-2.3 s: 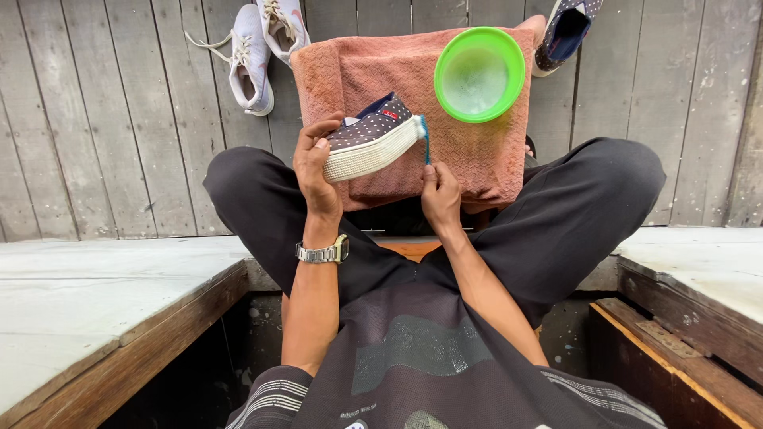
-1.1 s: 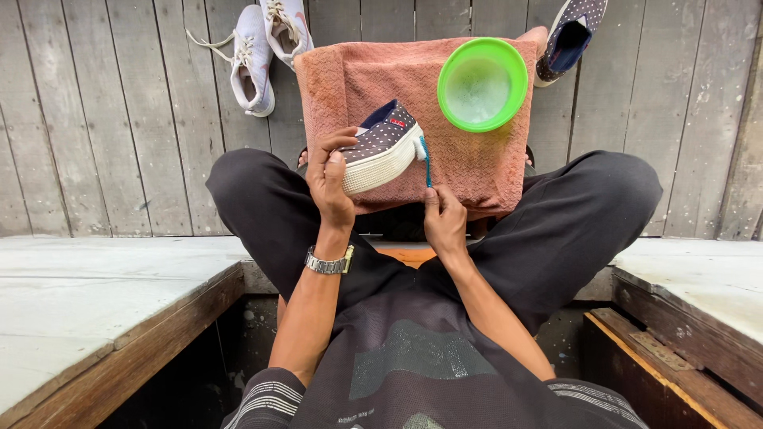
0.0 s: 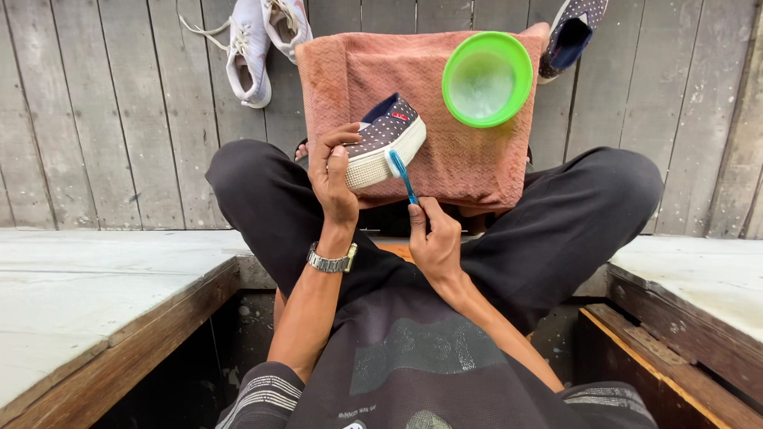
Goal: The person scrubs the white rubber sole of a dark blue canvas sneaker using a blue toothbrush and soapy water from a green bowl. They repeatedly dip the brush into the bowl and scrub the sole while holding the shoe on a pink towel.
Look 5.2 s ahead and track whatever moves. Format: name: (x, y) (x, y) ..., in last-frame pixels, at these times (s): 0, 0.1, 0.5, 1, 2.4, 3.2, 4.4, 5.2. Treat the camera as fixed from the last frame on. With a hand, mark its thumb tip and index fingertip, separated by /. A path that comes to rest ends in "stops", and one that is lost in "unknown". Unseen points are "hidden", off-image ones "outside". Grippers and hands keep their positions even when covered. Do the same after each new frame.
blue toothbrush: (405, 178) (424, 163) (418, 166) (426, 163) (427, 174) (420, 162) (432, 168) (416, 180)
left hand: (341, 148)/(359, 139) (342, 148)/(360, 139) (344, 147)/(363, 138) (340, 147)/(359, 139) (339, 145)/(357, 135) (339, 142)/(358, 132) (352, 150)/(369, 143) (359, 137)/(374, 141)
right hand: (416, 205)/(410, 213) (429, 188)/(424, 195) (426, 197)/(420, 201) (432, 188)/(426, 193) (435, 199)/(436, 201) (424, 189)/(416, 195) (441, 198)/(434, 207) (424, 205)/(416, 219)

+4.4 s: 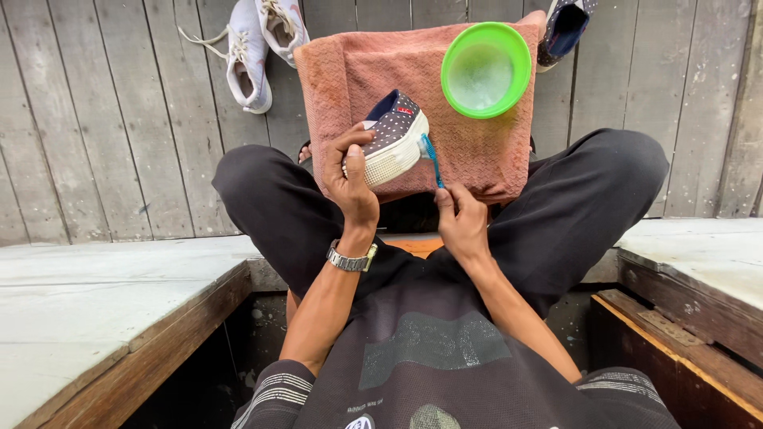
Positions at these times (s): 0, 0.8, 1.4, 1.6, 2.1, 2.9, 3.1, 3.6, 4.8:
blue toothbrush: (434, 161) (418, 174) (407, 175) (423, 163) (408, 165) (409, 164) (423, 150) (412, 160) (409, 161)
left hand: (354, 147)/(370, 139) (360, 134)/(375, 137) (356, 140)/(375, 137) (357, 143)/(377, 139) (329, 154)/(349, 148) (328, 151)/(337, 144) (340, 144)/(347, 133) (320, 161)/(327, 143) (335, 145)/(335, 125)
right hand: (445, 190)/(438, 199) (429, 198)/(421, 212) (424, 202)/(417, 215) (434, 192)/(426, 201) (420, 191)/(414, 196) (419, 189)/(416, 196) (431, 176)/(428, 181) (425, 181)/(422, 188) (422, 182)/(419, 187)

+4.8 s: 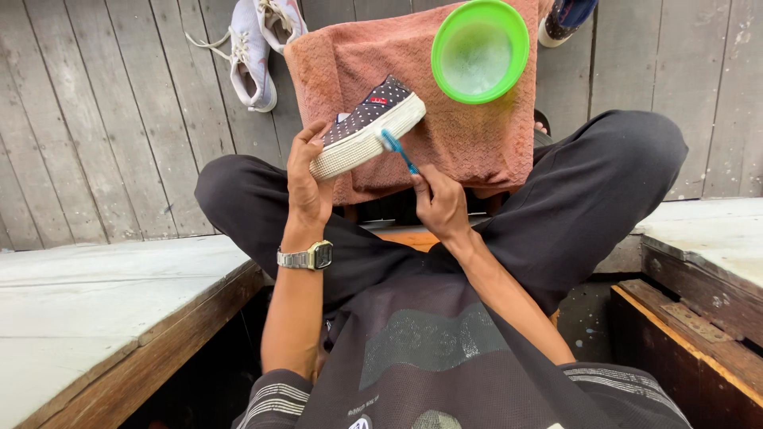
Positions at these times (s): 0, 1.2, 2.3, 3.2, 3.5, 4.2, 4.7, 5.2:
blue toothbrush: (402, 154) (405, 148) (406, 148) (388, 165) (387, 170) (429, 134) (432, 124) (421, 135)
right hand: (416, 175)/(415, 180) (415, 175)/(412, 178) (417, 174)/(413, 179) (401, 189)/(404, 194) (400, 192)/(403, 198) (436, 161)/(430, 169) (437, 151)/(429, 162) (428, 157)/(425, 166)

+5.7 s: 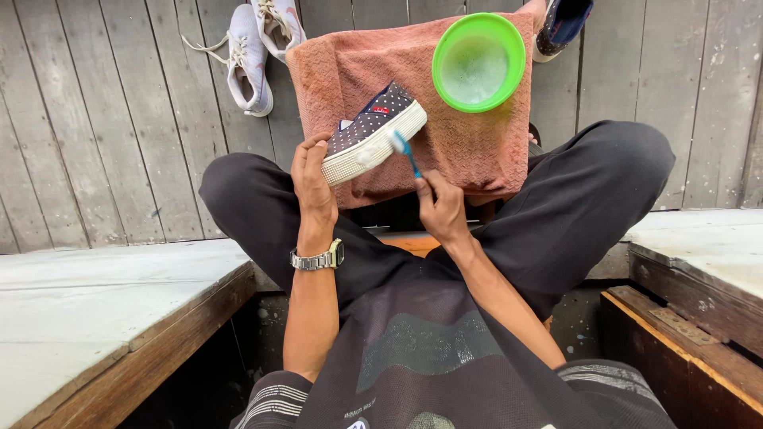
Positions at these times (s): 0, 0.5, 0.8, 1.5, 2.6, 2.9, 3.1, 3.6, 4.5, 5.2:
blue toothbrush: (409, 156) (426, 141) (420, 144) (425, 141) (439, 142) (429, 141) (413, 152) (407, 152) (411, 147) (431, 133)
right hand: (420, 179)/(416, 184) (436, 168)/(427, 174) (427, 170)/(425, 175) (431, 164)/(433, 163) (445, 170)/(433, 174) (437, 167)/(429, 172) (423, 173)/(419, 179) (417, 178)/(412, 182) (421, 168)/(417, 172) (438, 155)/(434, 157)

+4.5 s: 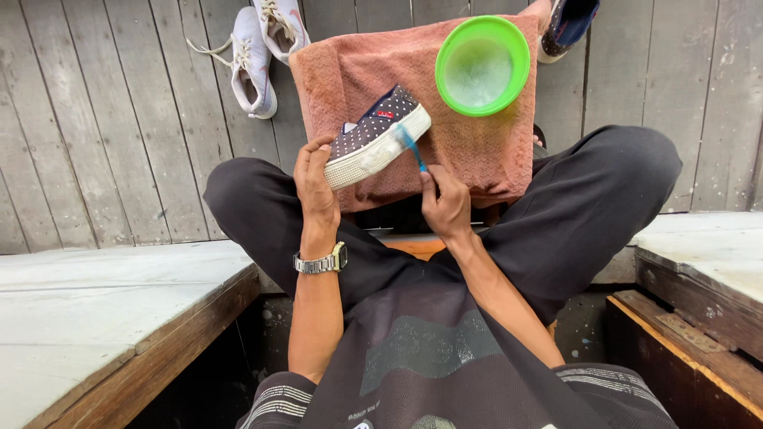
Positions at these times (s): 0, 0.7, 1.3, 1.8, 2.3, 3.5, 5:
blue toothbrush: (414, 150) (434, 136) (421, 150) (396, 166) (408, 159) (411, 164) (385, 186)
right hand: (423, 172)/(420, 176) (441, 158)/(437, 160) (429, 172)/(426, 173) (405, 192)/(401, 196) (415, 188)/(410, 187) (420, 192)/(412, 195) (396, 209)/(395, 209)

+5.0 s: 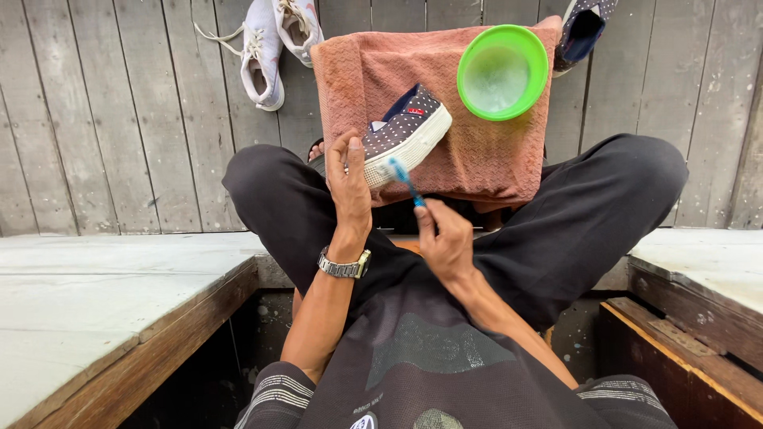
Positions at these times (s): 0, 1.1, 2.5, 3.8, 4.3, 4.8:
blue toothbrush: (408, 184) (431, 156) (450, 140) (432, 153) (453, 138) (444, 142)
right hand: (418, 206)/(415, 207) (437, 181)/(433, 188) (455, 166)/(447, 172) (439, 174)/(436, 178) (456, 164)/(448, 169) (450, 162)/(444, 171)

